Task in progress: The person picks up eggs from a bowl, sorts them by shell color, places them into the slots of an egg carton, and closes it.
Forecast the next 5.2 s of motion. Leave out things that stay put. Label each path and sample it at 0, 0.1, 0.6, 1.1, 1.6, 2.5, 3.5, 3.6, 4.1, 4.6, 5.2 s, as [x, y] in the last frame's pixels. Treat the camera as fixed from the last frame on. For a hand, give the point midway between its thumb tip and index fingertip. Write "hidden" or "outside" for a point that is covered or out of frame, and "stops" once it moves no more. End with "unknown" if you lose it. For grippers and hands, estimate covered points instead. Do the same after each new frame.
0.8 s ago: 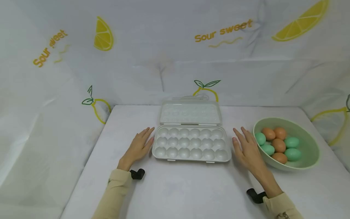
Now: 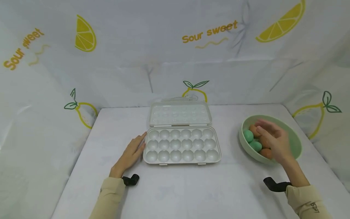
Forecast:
brown egg: [266, 153] [266, 153] [266, 153] [266, 153] [265, 154] [261, 144] [217, 130] [212, 130] [186, 130] [159, 130] [154, 134]
right hand: [262, 125] [264, 128] [275, 148] [272, 153] [269, 155] [265, 143] [220, 130] [215, 130] [188, 130] [160, 130] [154, 134]

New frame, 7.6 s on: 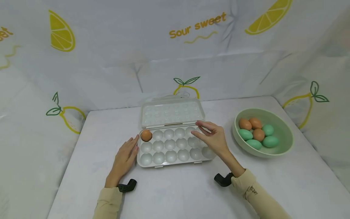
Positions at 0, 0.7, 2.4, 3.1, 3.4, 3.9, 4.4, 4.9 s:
brown egg: [245, 125] [245, 125] [242, 127] [242, 126] [242, 125] [240, 116] [208, 117] [176, 124]
right hand: [199, 129] [248, 120] [245, 126] [244, 126] [244, 125] [243, 114] [211, 115] [177, 123]

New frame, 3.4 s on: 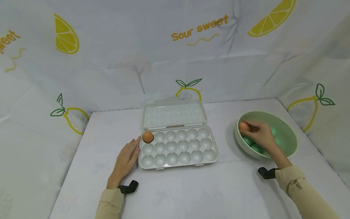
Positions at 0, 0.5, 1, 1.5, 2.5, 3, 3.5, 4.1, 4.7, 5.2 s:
brown egg: [244, 127] [243, 118] [210, 119] [177, 126] [159, 136] stops
right hand: [247, 127] [246, 117] [213, 117] [179, 125] [160, 136] [160, 137] [161, 136] [170, 132] [198, 122] [223, 116]

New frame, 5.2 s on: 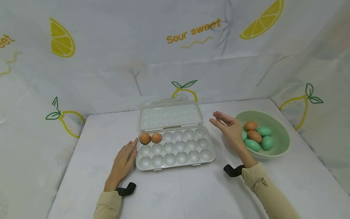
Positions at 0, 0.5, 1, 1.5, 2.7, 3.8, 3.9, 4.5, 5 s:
brown egg: [254, 136] [254, 136] [254, 136] [254, 136] [251, 136] [249, 127] [247, 126] [237, 124] [225, 122]
right hand: [218, 116] [238, 115] [256, 117] [264, 128] [253, 136] [253, 127] [252, 126] [241, 122] [228, 121]

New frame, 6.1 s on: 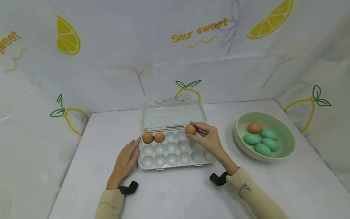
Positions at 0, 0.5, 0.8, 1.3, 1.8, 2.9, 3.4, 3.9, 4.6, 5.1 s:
brown egg: [190, 130] [174, 135] [172, 135] stops
right hand: [192, 130] [177, 135] [174, 135] [172, 136] [173, 136] [198, 122] [225, 114] [252, 117] [265, 123] [261, 126]

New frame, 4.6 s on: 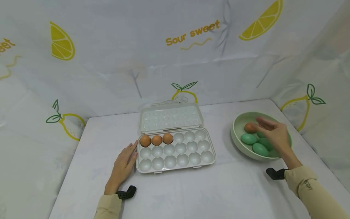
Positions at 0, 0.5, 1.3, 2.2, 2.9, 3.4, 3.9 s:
brown egg: [250, 128] [250, 127] [246, 125] [241, 122] [221, 123] [198, 128] [182, 132]
right hand: [262, 123] [257, 126] [248, 125] [245, 121] [225, 121] [201, 127] [184, 133]

